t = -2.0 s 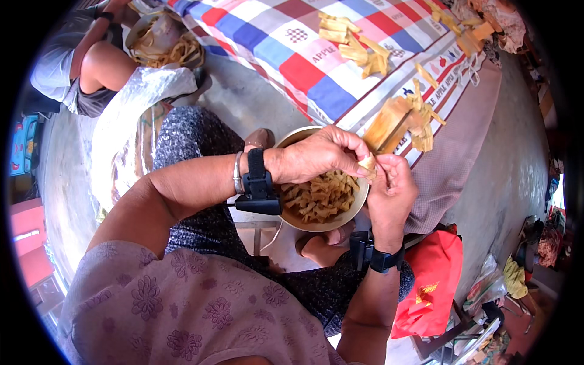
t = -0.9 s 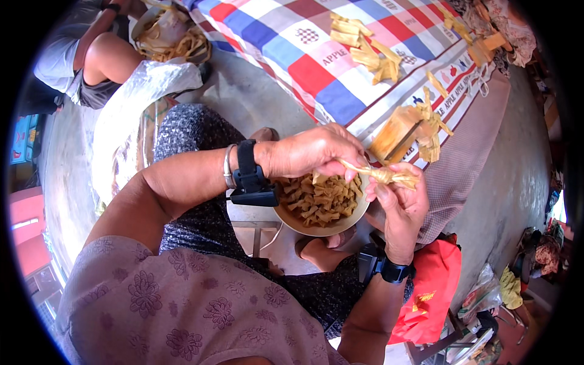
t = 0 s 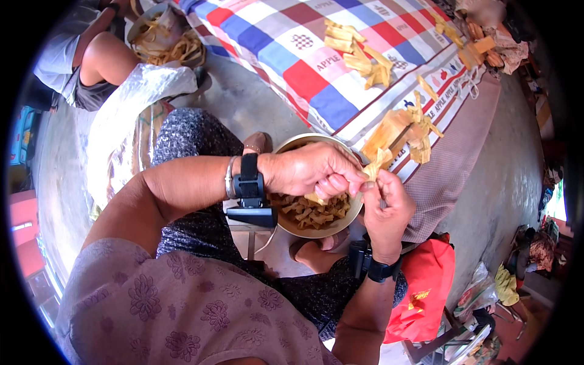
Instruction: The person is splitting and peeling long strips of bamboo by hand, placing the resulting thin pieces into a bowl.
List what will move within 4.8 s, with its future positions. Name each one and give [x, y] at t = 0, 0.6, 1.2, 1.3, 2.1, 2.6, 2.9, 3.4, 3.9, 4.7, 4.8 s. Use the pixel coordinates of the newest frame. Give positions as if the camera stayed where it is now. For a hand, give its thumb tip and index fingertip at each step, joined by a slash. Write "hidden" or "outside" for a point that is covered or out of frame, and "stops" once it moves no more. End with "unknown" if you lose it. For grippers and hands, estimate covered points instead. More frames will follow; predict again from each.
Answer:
long pale yellow bamboo strip: [371, 170] [374, 187] [393, 143] [390, 140] [351, 189] [379, 171] [370, 159] [372, 150] [353, 174] [364, 169] [367, 172]
left hand: [361, 179]/[350, 193] [359, 167]/[350, 178] [382, 131]/[374, 131] [377, 129]/[369, 127] [357, 191]/[347, 197] [373, 161]/[374, 166] [360, 166]/[354, 152] [373, 142]/[372, 147] [353, 175]/[355, 166] [363, 180]/[368, 173] [364, 184]/[369, 177]
right hand: [369, 185]/[372, 172] [367, 188]/[375, 182] [406, 154]/[410, 151] [402, 152]/[407, 148] [379, 166]/[382, 164] [388, 180]/[372, 172] [367, 173]/[363, 158] [368, 175]/[377, 161] [359, 182]/[363, 164] [373, 181]/[374, 170] [375, 179]/[376, 171]

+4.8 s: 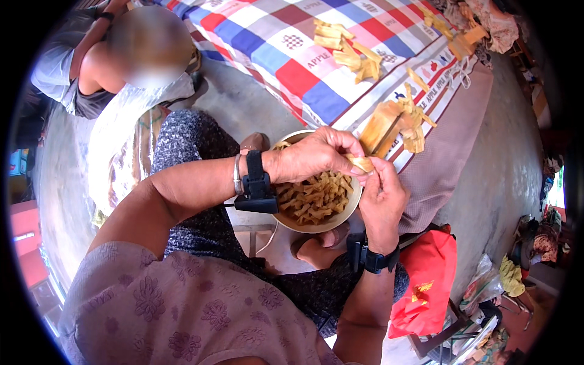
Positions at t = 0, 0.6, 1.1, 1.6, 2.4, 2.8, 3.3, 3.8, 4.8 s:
long pale yellow bamboo strip: [361, 163] [360, 163] [368, 170] [357, 177] [367, 172] [389, 134] [366, 139] [372, 167] [357, 143]
left hand: [359, 174]/[364, 167] [352, 162]/[356, 162] [351, 157]/[346, 170] [342, 171]/[335, 178] [347, 153]/[337, 166] [376, 116]/[365, 118] [352, 129]/[348, 129] [358, 160]/[349, 164] [365, 133]/[363, 141]
right hand: [370, 170]/[371, 162] [356, 174]/[364, 177] [395, 172]/[389, 195] [345, 181]/[358, 169] [378, 177]/[385, 172] [404, 145]/[409, 144] [389, 154]/[397, 157] [394, 157]/[389, 165] [363, 162]/[368, 150]

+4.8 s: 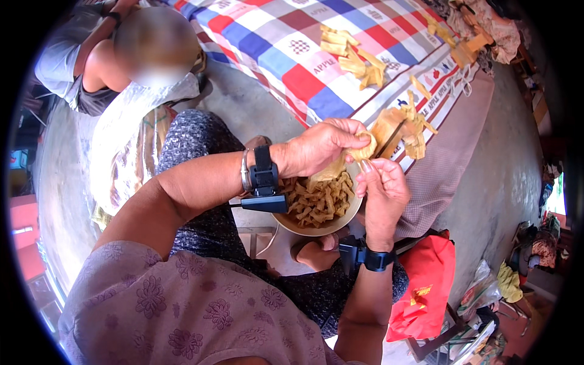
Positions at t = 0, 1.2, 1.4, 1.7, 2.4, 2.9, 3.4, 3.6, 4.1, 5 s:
long pale yellow bamboo strip: [361, 149] [361, 168] [365, 173] [369, 173] [355, 173] [370, 167] [374, 168] [374, 165] [389, 141] [340, 189]
left hand: [369, 140]/[367, 147] [357, 167]/[354, 164] [358, 162]/[357, 167] [351, 158]/[347, 166] [344, 159]/[337, 164] [361, 166]/[354, 169] [362, 163]/[346, 173] [365, 155]/[350, 167] [378, 129]/[370, 131] [361, 184]/[355, 184]
right hand: [366, 167]/[372, 156] [355, 175]/[361, 184] [384, 172]/[379, 189] [382, 174]/[380, 180] [363, 183]/[369, 177] [375, 169]/[372, 169] [386, 168]/[379, 173] [382, 168]/[387, 163] [403, 151]/[408, 149] [370, 164]/[375, 163]

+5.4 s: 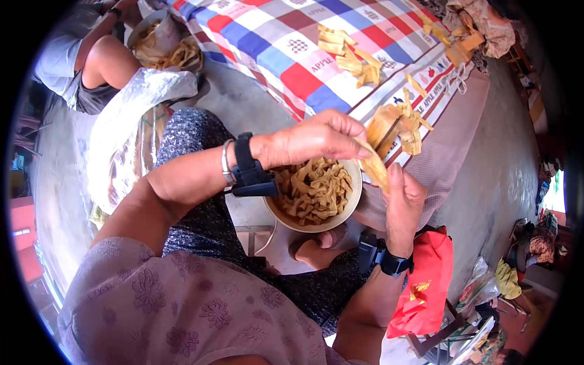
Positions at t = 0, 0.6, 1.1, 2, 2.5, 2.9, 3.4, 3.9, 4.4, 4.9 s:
long pale yellow bamboo strip: [373, 164] [377, 158] [347, 159] [351, 174] [359, 169] [363, 171] [372, 168] [367, 179] [368, 161] [382, 136]
left hand: [365, 158]/[364, 165] [369, 146]/[353, 166] [356, 154]/[356, 165] [341, 169]/[341, 165] [350, 165]/[345, 171] [342, 160]/[339, 169] [358, 170]/[349, 181] [353, 162]/[345, 170] [349, 139]/[339, 147] [363, 122]/[353, 121]
right hand: [393, 168]/[383, 177] [379, 165]/[372, 145] [347, 168]/[343, 144] [352, 177]/[348, 176] [372, 174]/[375, 174] [365, 177]/[372, 165] [359, 173]/[366, 165] [354, 178]/[361, 173] [384, 170]/[388, 166] [394, 146]/[400, 145]

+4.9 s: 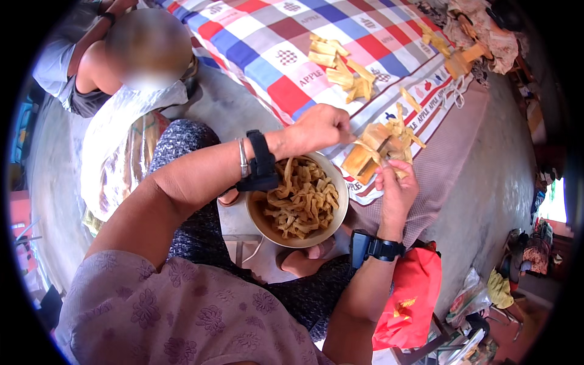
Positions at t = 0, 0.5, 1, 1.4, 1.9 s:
long pale yellow bamboo strip: [371, 153] [345, 175] [361, 181] [346, 168] [346, 180]
left hand: [351, 140]/[342, 138] [345, 184]/[341, 184] [353, 171]/[351, 177] [340, 173]/[334, 161] [347, 178]/[345, 178]
right hand: [384, 164]/[390, 163] [352, 174]/[355, 174] [369, 190]/[355, 181] [336, 189]/[348, 160] [352, 183]/[353, 175]

